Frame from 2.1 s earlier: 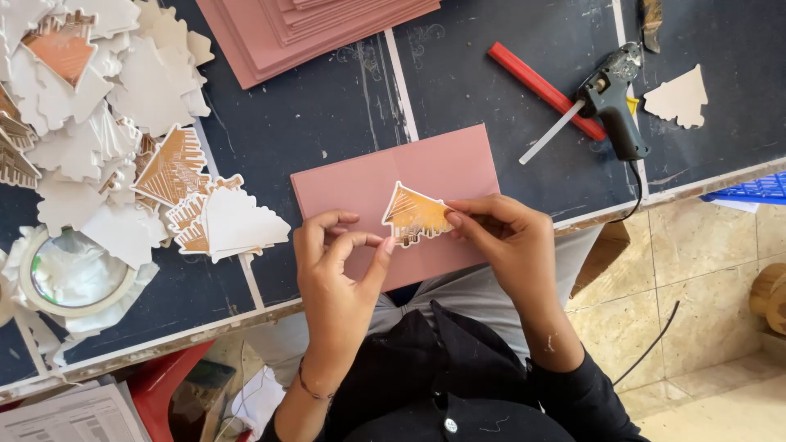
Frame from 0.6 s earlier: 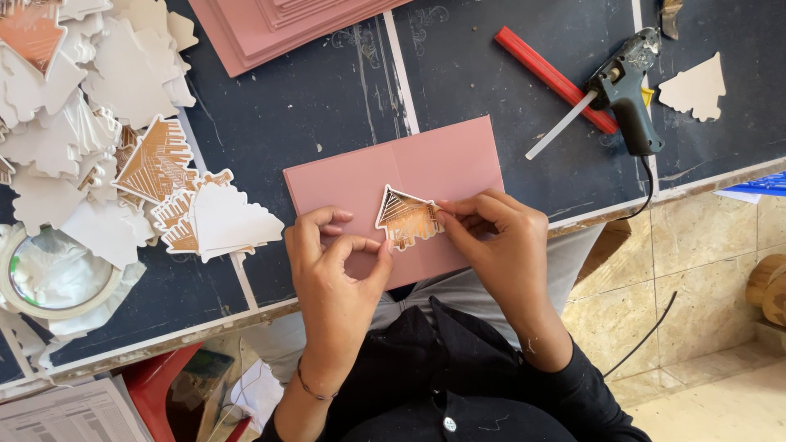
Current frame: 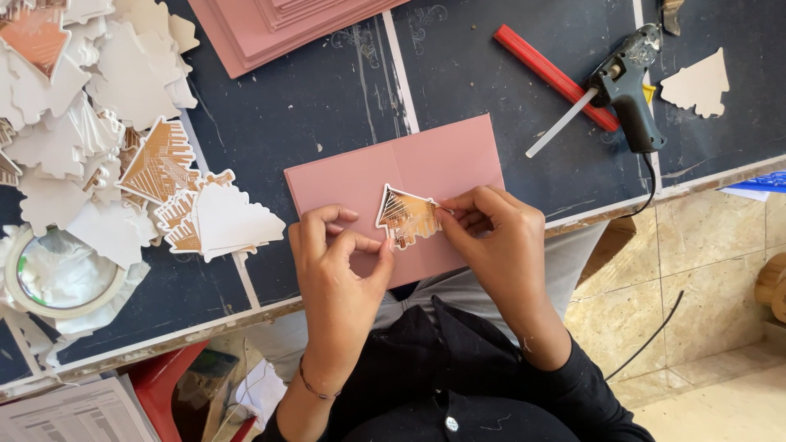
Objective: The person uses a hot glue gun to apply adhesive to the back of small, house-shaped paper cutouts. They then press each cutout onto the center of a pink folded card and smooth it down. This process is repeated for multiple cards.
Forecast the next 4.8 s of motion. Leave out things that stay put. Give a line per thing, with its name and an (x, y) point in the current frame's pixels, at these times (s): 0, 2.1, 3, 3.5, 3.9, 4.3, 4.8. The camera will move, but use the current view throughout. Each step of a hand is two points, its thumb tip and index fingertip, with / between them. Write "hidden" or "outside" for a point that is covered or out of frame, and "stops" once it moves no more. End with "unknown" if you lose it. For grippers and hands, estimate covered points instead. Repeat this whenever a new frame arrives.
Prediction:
black hot glue gun: (624, 86) (627, 72) (719, 162) (502, 218) (568, 244) (530, 271) (524, 266)
house-shaped paper cutout: (409, 216) (381, 259) hidden hidden hidden hidden hidden
house-shaped paper cutout: (161, 163) (161, 163) (149, 156) (418, 282) (427, 212) (422, 223) (423, 224)
pink folded card: hidden outside (396, 205) stops
left hand: (388, 241)/(375, 255) outside/(338, 36) (138, 176)/(103, 171) (361, 268)/(377, 269) (395, 263)/(390, 251) stops
right hand: (440, 215)/(448, 208) (624, 101)/(649, 75) (734, 210)/(696, 162) (472, 260)/(459, 236) (533, 262)/(513, 249) (497, 284)/(510, 266) (489, 273)/(512, 259)

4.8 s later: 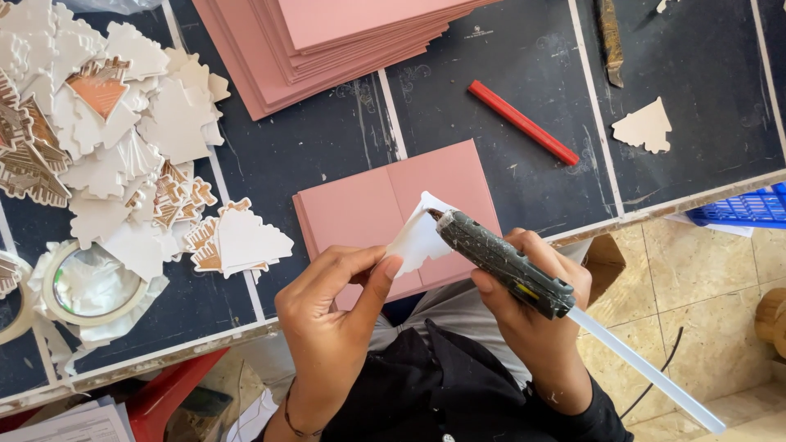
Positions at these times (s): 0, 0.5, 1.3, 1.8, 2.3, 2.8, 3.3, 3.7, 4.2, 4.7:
black hot glue gun: (504, 264) (496, 280) (501, 257) (602, 123) (598, 135) stops
house-shaped paper cutout: (420, 233) (404, 213) (406, 211) (394, 197) (408, 199) (431, 180) (451, 179) (413, 235) (408, 243) (407, 245)
pink folded card: (398, 219) (398, 219) (398, 219) (398, 219) (398, 219) (396, 229) (397, 241) (396, 229) stops
left hand: (395, 262)/(392, 254) (372, 246)/(365, 240) (378, 243)/(371, 237) (388, 233)/(384, 227) (408, 244)/(369, 241) (377, 200)/(362, 177) (367, 194)/(343, 175) (376, 249)/(367, 259) (387, 255)/(373, 267) (385, 255)/(372, 268)
right hand: (475, 271)/(496, 264) (470, 285)/(501, 285) (482, 265)/(515, 267) (600, 151)/(629, 120) (408, 253)/(418, 240) (458, 200)/(468, 182) (483, 201)/(483, 189) (448, 235)/(451, 226) (436, 239)/(444, 230) (434, 238)/(442, 230)

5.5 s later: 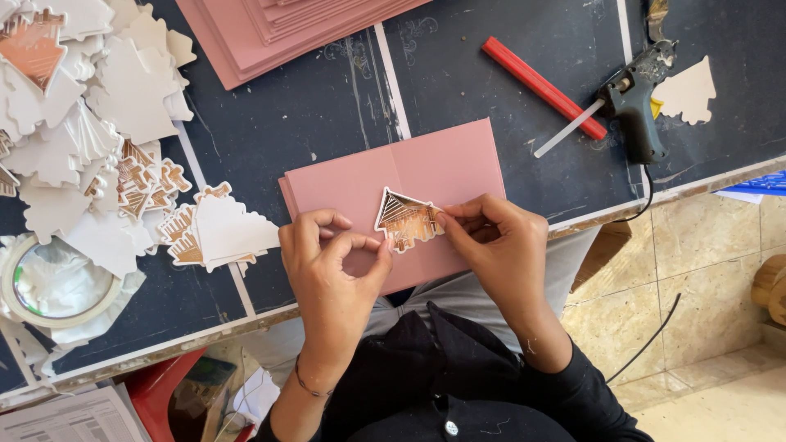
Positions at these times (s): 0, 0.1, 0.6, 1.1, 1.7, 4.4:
black hot glue gun: (632, 98) (632, 98) (632, 98) (632, 98) (628, 94) (665, 192)
house-shaped paper cutout: (408, 220) (408, 220) (408, 215) (414, 206) (421, 195) hidden
pink folded card: outside outside outside outside outside (403, 231)
left hand: (389, 240)/(374, 255) (389, 240)/(374, 256) (394, 219)/(351, 184) (487, 218)/(455, 113) outside (182, 288)/(177, 266)
right hand: (440, 218)/(450, 210) (440, 218)/(450, 210) (443, 214)/(470, 189) (676, 134)/(686, 132) (610, 123)/(653, 85) (697, 155)/(666, 130)

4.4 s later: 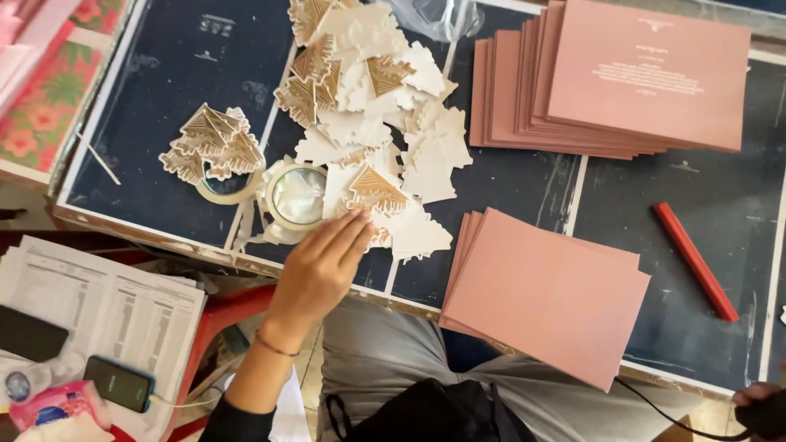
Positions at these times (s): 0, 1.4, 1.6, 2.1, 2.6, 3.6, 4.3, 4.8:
black hot glue gun: (768, 415) (741, 360) (709, 364) (664, 355) (658, 382) (620, 377) (613, 366) (773, 294)
house-shaped paper cutout: hidden (342, 186) (438, 239) (608, 333) (571, 305) (576, 278) (570, 274) (538, 244)
left hand: (355, 246)/(374, 229) (329, 196)/(327, 196) (415, 238)/(415, 252) (596, 335)/(603, 333) (556, 311)/(548, 313) (554, 286)/(547, 285) (551, 281)/(542, 280) (529, 270)/(520, 261)
right hand: outside/(784, 358) (713, 379)/(691, 350) (645, 370)/(630, 360) (617, 370)/(620, 351) (641, 383)/(616, 377) (601, 375)/(610, 384) (595, 363)/(607, 380) (746, 317)/outside

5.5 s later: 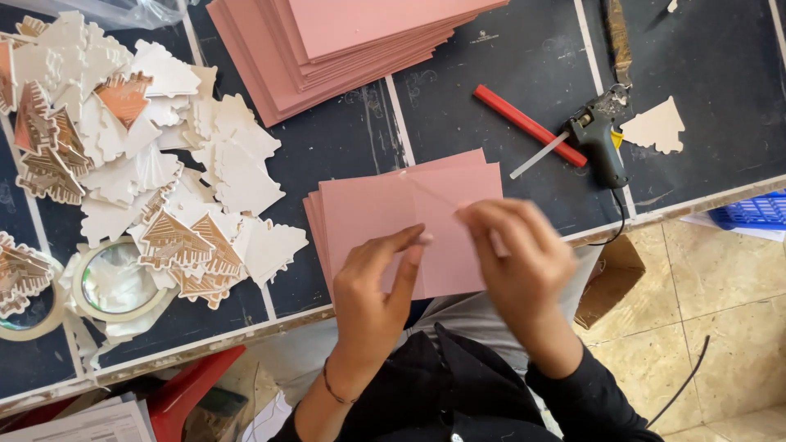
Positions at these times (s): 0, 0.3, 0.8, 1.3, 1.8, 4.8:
black hot glue gun: (598, 131) (598, 131) (598, 131) (598, 131) (598, 131) (621, 129)
house-shaped paper cutout: (432, 200) (436, 202) (421, 230) (419, 240) (417, 239) (418, 224)
left hand: (418, 251)/(424, 232) (417, 251)/(400, 212) (399, 247)/(383, 255) (398, 257)/(382, 269) (397, 256)/(381, 269) unknown
right hand: (468, 210)/(465, 212) (469, 214)/(475, 203) (444, 233)/(454, 223) (446, 237)/(453, 227) (445, 238)/(452, 228) (614, 149)/(631, 135)

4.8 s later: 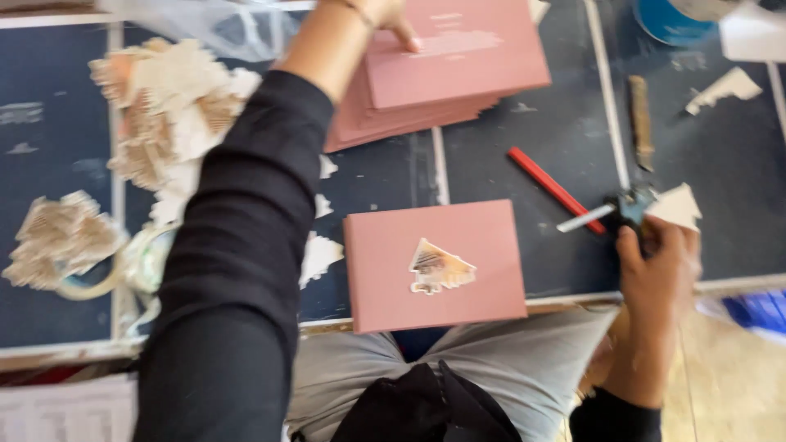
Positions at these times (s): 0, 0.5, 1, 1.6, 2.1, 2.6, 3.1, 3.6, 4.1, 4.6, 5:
black hot glue gun: (636, 214) (668, 254) (715, 313) (654, 325) (599, 320) (501, 336) (508, 332) (499, 351) (510, 320) (547, 296) (612, 212)
house-shaped paper cutout: (220, 243) (220, 243) (220, 243) (220, 243) (208, 242) (426, 291) (432, 290) (426, 276) (427, 279) (420, 262) (415, 244)
pink folded card: hidden (473, 27) (459, 107) (434, 260) stops

